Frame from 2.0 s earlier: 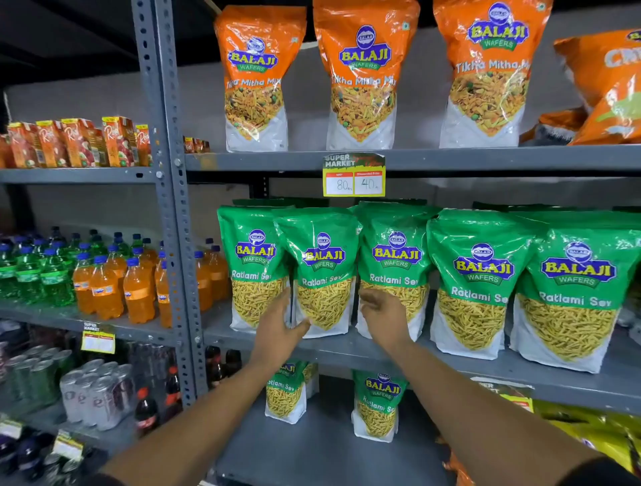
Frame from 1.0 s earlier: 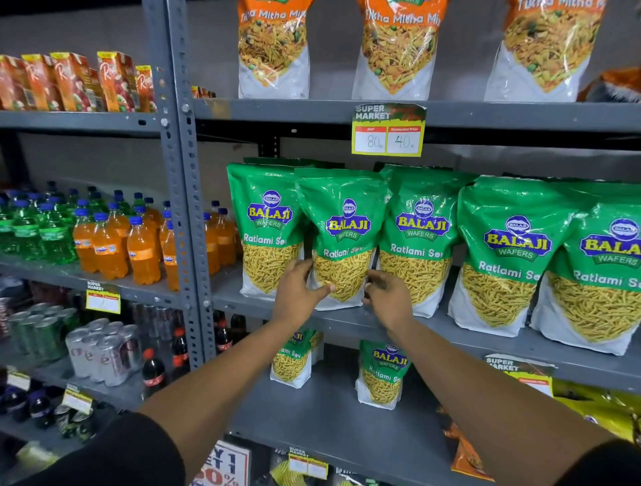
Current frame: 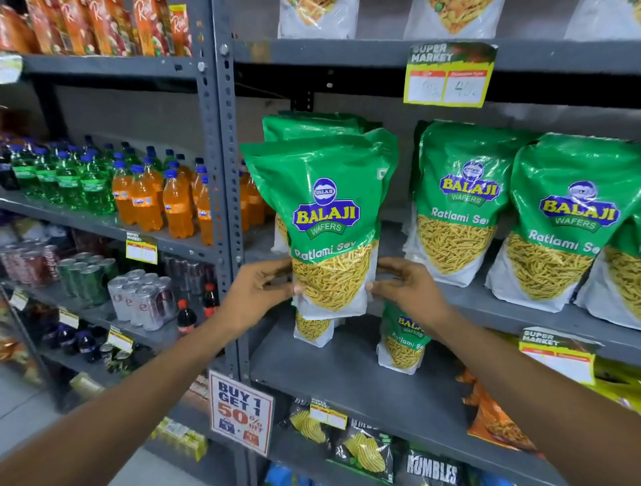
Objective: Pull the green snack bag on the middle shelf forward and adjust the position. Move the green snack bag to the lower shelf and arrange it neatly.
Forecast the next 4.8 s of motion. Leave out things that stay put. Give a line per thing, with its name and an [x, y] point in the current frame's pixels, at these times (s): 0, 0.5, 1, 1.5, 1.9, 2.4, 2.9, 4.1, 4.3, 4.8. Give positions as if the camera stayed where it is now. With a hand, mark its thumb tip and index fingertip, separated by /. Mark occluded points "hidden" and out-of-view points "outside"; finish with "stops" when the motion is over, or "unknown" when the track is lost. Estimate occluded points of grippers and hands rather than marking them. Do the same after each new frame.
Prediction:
green Balaji Ratlami Sev bag: [329, 226] [268, 313] [286, 325] [290, 326] [289, 323] [302, 317] stops
green Balaji Ratlami Sev bag: [566, 222] [566, 222] [566, 222] [566, 222] [566, 222] [566, 222] [566, 222] [558, 231] [547, 231] [554, 235]
left hand: [302, 290]/[303, 260] [252, 362]/[260, 345] [271, 359]/[276, 340] [275, 356]/[280, 338] [276, 353]/[281, 336] [271, 361]/[263, 341] [307, 330]/[300, 309] [540, 280]/[521, 233] [524, 282]/[510, 232] [530, 288]/[516, 266]
right hand: [368, 287]/[367, 266] [311, 357]/[312, 337] [312, 365]/[319, 349] [314, 365]/[316, 349] [312, 362]/[316, 348] [311, 364]/[319, 346] [319, 347]/[335, 318] [601, 294]/[612, 272] [579, 301]/[584, 275] [572, 309]/[581, 282]

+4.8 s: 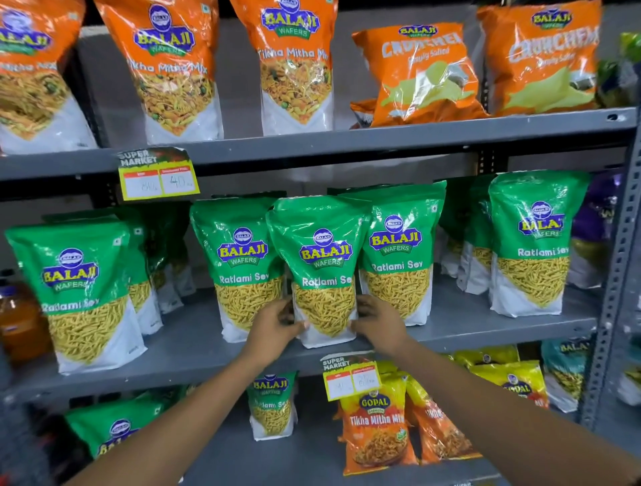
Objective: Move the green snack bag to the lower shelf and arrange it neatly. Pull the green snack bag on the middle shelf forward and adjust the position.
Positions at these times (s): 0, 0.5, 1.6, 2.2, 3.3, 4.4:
green Balaji Ratlami Sev bag: [324, 271] [289, 290] [257, 425] [267, 424] [252, 430] [253, 428]
left hand: [310, 324]/[300, 306] [268, 370]/[262, 333] outside/[231, 453] [246, 481]/[243, 446] [183, 468]/[175, 432] [49, 345]/[29, 310]
right hand: [349, 328]/[355, 302] [318, 364]/[327, 328] [277, 471]/[274, 449] [282, 474]/[283, 451] [257, 476]/[261, 458] [108, 351]/[136, 313]

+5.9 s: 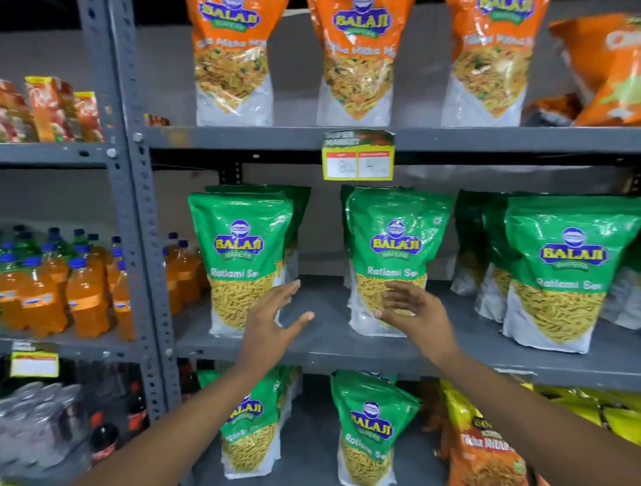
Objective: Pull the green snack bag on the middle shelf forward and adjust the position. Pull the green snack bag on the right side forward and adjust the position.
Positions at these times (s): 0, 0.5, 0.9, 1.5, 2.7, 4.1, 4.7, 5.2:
green Balaji Ratlami Sev bag: [394, 261] [388, 264] [385, 265] [386, 264] [379, 264] stops
left hand: [311, 315]/[299, 285] [368, 309]/[346, 271] [367, 317]/[364, 290] [368, 318]/[360, 293] [530, 320]/[505, 294] [606, 330]/[585, 315] outside outside
right hand: [376, 318]/[386, 292] [424, 307]/[435, 287] [410, 324]/[415, 295] [412, 323]/[417, 297] [612, 328]/[621, 311] outside outside outside

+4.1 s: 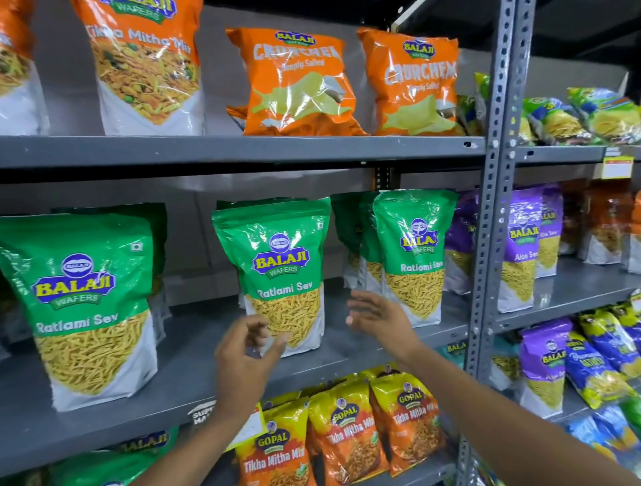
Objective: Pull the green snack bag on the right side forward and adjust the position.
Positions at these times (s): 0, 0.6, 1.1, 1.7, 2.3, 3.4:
left hand: [288, 335]/[270, 324] [400, 312]/[378, 289] [399, 315]/[381, 292] [397, 316]/[372, 287] outside/[169, 459] outside
right hand: [348, 322]/[352, 296] [445, 303]/[439, 285] [443, 305]/[437, 292] [443, 288]/[444, 271] [222, 429]/[228, 401] outside

